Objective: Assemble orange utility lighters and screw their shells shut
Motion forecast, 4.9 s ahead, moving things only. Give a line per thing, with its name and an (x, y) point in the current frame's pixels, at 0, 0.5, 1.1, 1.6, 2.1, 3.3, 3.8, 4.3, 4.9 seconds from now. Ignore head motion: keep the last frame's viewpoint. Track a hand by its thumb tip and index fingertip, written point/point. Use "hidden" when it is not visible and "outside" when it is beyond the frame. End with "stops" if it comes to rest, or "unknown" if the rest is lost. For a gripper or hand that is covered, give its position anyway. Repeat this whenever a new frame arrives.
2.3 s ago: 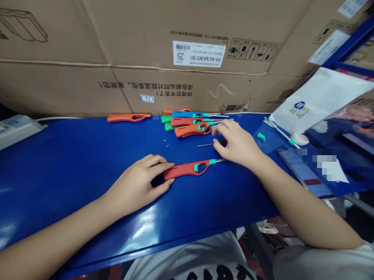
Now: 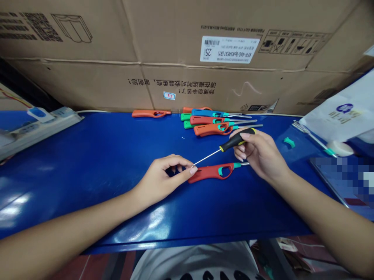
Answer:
red-orange utility lighter: (217, 171) (217, 171) (217, 171) (214, 171) (215, 171) (217, 178) (217, 178) (217, 178) (226, 172)
black and yellow screwdriver: (228, 145) (229, 146) (229, 147) (233, 166) (236, 168) (234, 167) (231, 168) (231, 168) (210, 162)
tiny silver screw: (192, 166) (194, 167) (195, 168) (199, 181) (200, 183) (202, 187) (201, 187) (202, 187) hidden
left hand: (196, 169)/(195, 171) (195, 170)/(196, 170) (196, 171)/(196, 171) (198, 183)/(203, 183) (200, 191)/(206, 185) (204, 195)/(210, 177) (205, 195)/(209, 177) (205, 195)/(210, 177) (205, 195)/(206, 184)
right hand: (239, 134)/(237, 138) (240, 135)/(236, 138) (241, 137)/(235, 138) (247, 167)/(240, 157) (243, 173)/(233, 159) (238, 171)/(235, 154) (234, 173)/(232, 154) (230, 174)/(231, 154) (208, 172)/(195, 145)

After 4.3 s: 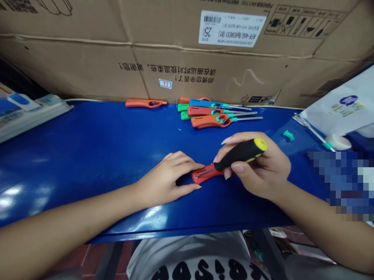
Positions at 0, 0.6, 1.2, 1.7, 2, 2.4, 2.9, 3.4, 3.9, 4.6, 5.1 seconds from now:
red-orange utility lighter: (213, 171) (222, 165) (206, 177) (218, 169) (219, 170) (218, 169) (207, 175) (216, 170) (212, 173) (210, 173) (202, 176)
black and yellow screwdriver: (228, 159) (206, 153) (213, 158) (214, 157) (216, 159) (215, 157) (216, 161) (216, 158) (213, 161) (215, 159) (217, 162)
left hand: (200, 187)/(206, 170) (200, 187)/(202, 176) (199, 187)/(203, 175) (199, 187)/(204, 172) (199, 188)/(204, 171) (199, 188)/(204, 170) (197, 187)/(204, 174) (198, 187)/(205, 174) (198, 187)/(205, 173) (199, 188)/(204, 174) (198, 187)/(202, 176)
right hand: (226, 166)/(228, 145) (204, 165)/(189, 135) (202, 168)/(201, 144) (219, 160)/(201, 134) (221, 159)/(206, 135) (229, 155)/(204, 125) (213, 169)/(201, 146) (218, 163)/(203, 128) (222, 165)/(199, 145) (232, 165)/(203, 136) (211, 171)/(205, 148)

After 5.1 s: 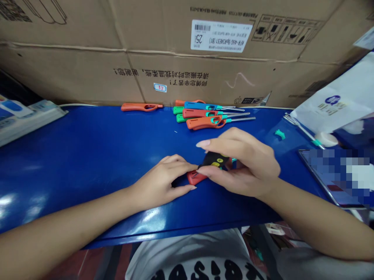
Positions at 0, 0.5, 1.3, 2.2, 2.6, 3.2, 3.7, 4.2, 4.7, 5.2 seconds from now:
red-orange utility lighter: (199, 177) (208, 171) (204, 175) (203, 176) (210, 170) (217, 172) (198, 178) (209, 173) (198, 178) (195, 178)
black and yellow screwdriver: (209, 161) (205, 158) (202, 165) (208, 164) (202, 162) (203, 171) (203, 167) (204, 164) (204, 167) (209, 168)
right hand: (204, 171)/(198, 149) (219, 162)/(192, 140) (213, 170)/(187, 150) (207, 166)/(193, 148) (208, 161)/(186, 140) (199, 182)/(187, 162) (205, 174)/(187, 153) (219, 165)/(190, 148) (208, 172)/(190, 155) (207, 176)/(192, 150)

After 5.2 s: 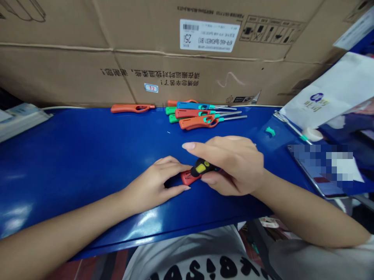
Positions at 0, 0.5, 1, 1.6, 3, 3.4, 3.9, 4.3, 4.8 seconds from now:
red-orange utility lighter: (190, 178) (193, 177) (186, 176) (188, 179) (209, 164) (201, 165) (196, 163) (199, 148) (205, 103)
black and yellow screwdriver: (199, 168) (204, 160) hidden hidden hidden (250, 125) (248, 122) (249, 119) (249, 119)
left hand: (189, 186)/(194, 173) (189, 185)/(192, 174) (188, 185)/(195, 172) (188, 185)/(192, 175) (186, 183)/(194, 166) (176, 176)/(188, 160) (178, 172)/(179, 164) (168, 152)/(168, 143) (189, 109)/(185, 103)
right hand: (198, 177)/(183, 150) (202, 165)/(172, 147) (192, 181)/(185, 159) (205, 180)/(175, 159) (248, 100)/(252, 79) (240, 128)/(240, 122) (236, 127)/(231, 120) (230, 134)/(235, 140) (229, 139)/(234, 141)

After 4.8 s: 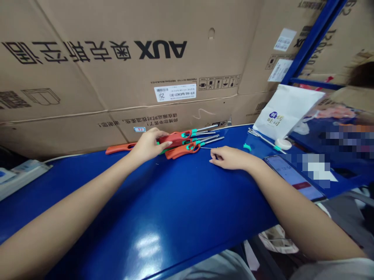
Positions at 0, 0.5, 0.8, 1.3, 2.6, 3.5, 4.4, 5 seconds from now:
orange lighter shell half: (122, 148) (122, 148) (122, 148) (123, 150) (175, 188) (178, 203) stops
left hand: (171, 142)/(169, 137) (170, 139)/(171, 134) (154, 138)/(155, 134) (126, 153)/(123, 151) (165, 197)/(169, 180) (167, 195)/(169, 176) (167, 199)/(173, 195) (167, 199)/(172, 192)
right hand: (211, 161)/(216, 162) (211, 161)/(216, 162) (210, 161)/(216, 162) (210, 162)/(216, 162) (192, 193)/(198, 187) (193, 188)/(191, 192) (194, 190)/(193, 189) (194, 191)/(192, 189)

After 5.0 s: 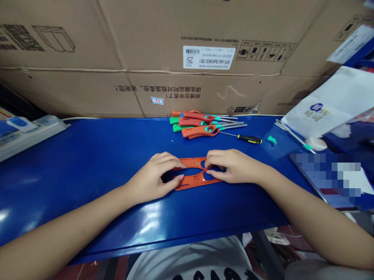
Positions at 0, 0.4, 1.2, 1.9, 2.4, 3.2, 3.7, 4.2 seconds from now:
orange lighter shell half: (196, 181) (197, 182) (199, 181) (197, 180) (187, 174) (181, 176) stops
orange lighter shell half: (193, 163) (195, 162) (196, 162) (193, 162) (184, 158) stops
metal lighter nozzle with wires: (296, 136) (296, 136) (286, 131) (239, 127) (218, 148) (210, 156) (209, 163) (207, 165)
left hand: (182, 176)/(187, 170) (183, 193)/(186, 178) (185, 189)/(192, 171) (183, 186)/(185, 176) (175, 179)/(174, 174) (175, 159)/(174, 155) (184, 168)/(181, 166) (181, 168)/(182, 164)
right hand: (209, 173)/(207, 172) (238, 130)/(238, 131) (284, 141)/(288, 136) (233, 128)/(235, 128) (213, 151)/(213, 150) (213, 161)/(211, 160) (210, 164)/(210, 165) (208, 170)/(210, 168)

